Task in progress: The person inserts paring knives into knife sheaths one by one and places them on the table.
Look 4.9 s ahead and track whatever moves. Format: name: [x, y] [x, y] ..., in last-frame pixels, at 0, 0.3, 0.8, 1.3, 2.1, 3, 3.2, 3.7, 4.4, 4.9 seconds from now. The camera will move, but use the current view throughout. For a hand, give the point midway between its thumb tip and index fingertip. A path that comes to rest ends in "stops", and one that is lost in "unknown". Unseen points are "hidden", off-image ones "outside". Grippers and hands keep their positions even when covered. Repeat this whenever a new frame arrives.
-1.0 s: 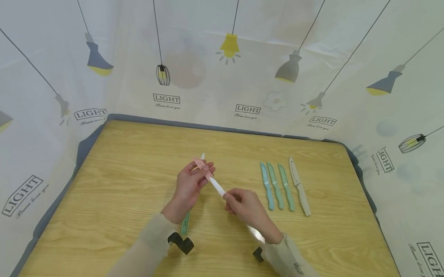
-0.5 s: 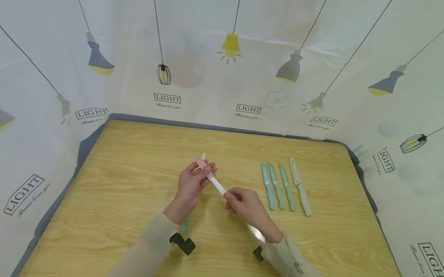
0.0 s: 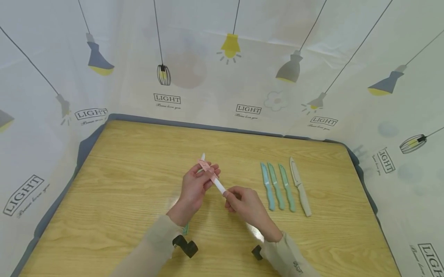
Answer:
pink paring knife: [225, 193] [224, 192] [224, 191] [223, 190] [224, 189] [224, 189] [224, 189] [239, 188] [256, 185] [257, 183]
pink knife sheath: [207, 170] [209, 171] [211, 172] [212, 173] [211, 171] [213, 173] [215, 174] [233, 172] [253, 171] [255, 170]
left hand: [213, 164] [214, 165] [216, 167] [217, 167] [216, 166] [218, 168] [219, 170] [211, 168] [189, 164] [183, 165]
right hand: [224, 192] [223, 191] [224, 191] [223, 189] [225, 190] [226, 188] [226, 190] [239, 188] [256, 189] [256, 188]

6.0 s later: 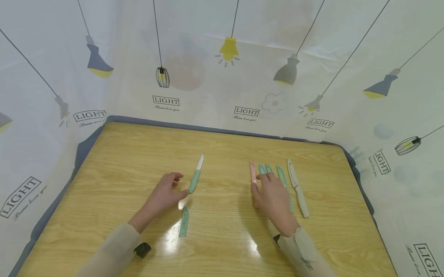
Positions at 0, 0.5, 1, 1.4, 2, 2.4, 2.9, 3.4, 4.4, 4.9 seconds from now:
green patterned knife sheath: [184, 222] [184, 222] [182, 221] [180, 208] [177, 204] [173, 189] [172, 176] [167, 177] [153, 178] [152, 179]
left hand: [189, 182] [194, 198] [190, 209] [185, 205] [181, 200] [180, 187] [179, 173] [169, 166] [158, 167] [158, 169]
right hand: [254, 179] [254, 179] [254, 179] [254, 180] [254, 180] [251, 179] [242, 178] [230, 174] [205, 166] [196, 172]

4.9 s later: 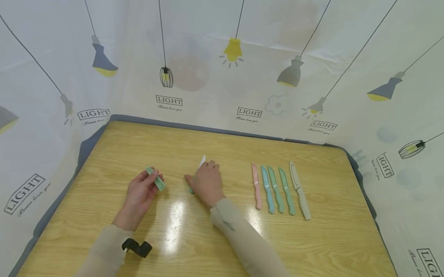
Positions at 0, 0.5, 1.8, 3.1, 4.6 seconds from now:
green paring knife with white blade: [198, 171] [198, 170] [206, 174] [224, 193] [226, 199]
green patterned knife sheath: [155, 178] [157, 178] [165, 176] [193, 170] [203, 171]
left hand: [161, 168] [162, 168] [169, 166] [196, 159] [206, 162]
right hand: [198, 172] [201, 173] [209, 176] [224, 194] [226, 200]

